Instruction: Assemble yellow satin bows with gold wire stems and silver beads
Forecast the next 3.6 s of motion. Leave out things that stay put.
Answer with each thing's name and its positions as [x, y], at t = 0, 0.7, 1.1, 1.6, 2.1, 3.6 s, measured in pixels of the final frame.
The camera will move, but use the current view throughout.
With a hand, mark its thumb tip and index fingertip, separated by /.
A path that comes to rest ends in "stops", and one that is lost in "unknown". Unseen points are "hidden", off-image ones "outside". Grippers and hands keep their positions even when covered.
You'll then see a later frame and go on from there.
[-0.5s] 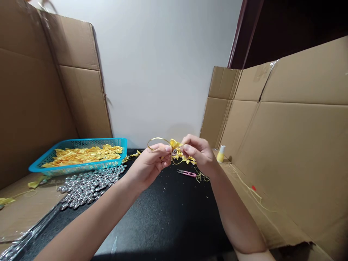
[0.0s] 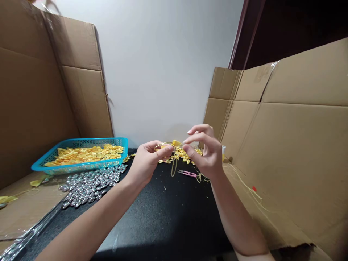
yellow satin bow: [175, 144] [170, 141] [167, 141] [169, 141] [168, 141] [174, 144]
needle with gold thread: [175, 161] [175, 145] [190, 142] [194, 142] [187, 144] [173, 158]
left hand: [175, 148]/[169, 153] [170, 144]/[165, 149] [167, 145]/[164, 149] [169, 146]/[167, 148] [169, 144]/[166, 146] [173, 150]/[173, 142]
right hand: [182, 146]/[182, 145] [184, 142]/[182, 146] [223, 137]/[222, 134] [226, 141]/[229, 138] [206, 141]/[206, 137] [179, 149]/[178, 153]

